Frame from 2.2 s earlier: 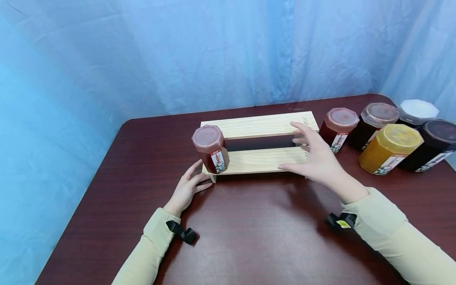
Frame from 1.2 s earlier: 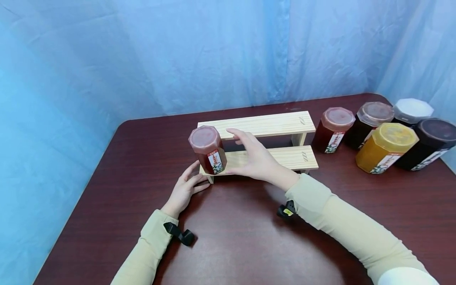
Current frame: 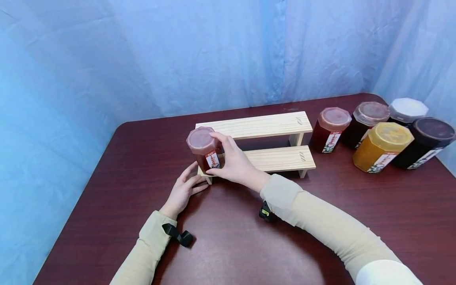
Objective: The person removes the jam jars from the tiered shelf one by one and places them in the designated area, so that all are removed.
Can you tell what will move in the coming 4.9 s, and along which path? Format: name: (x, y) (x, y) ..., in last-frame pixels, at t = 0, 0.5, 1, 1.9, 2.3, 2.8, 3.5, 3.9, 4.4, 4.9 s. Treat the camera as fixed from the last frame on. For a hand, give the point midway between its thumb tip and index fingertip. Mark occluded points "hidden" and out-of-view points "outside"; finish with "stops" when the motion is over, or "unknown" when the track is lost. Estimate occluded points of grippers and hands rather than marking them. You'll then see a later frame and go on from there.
red jam jar: (205, 150) (205, 151) (206, 151) (215, 154) (220, 155) (235, 153) (266, 151) (286, 150) (308, 148) (327, 147)
right hand: (213, 152) (212, 152) (213, 152) (222, 155) (228, 156) (243, 154) (274, 154) (294, 153) (317, 152) (337, 149)

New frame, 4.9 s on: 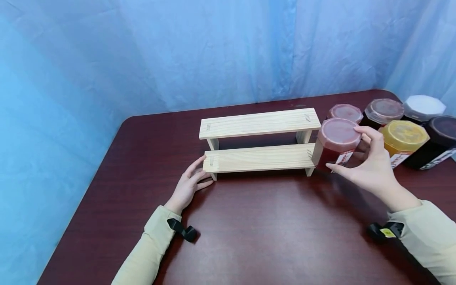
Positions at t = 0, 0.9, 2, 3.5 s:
red jam jar: (336, 145) (347, 150) (352, 156) (351, 149)
right hand: (347, 148) (352, 147) (358, 152) (361, 146)

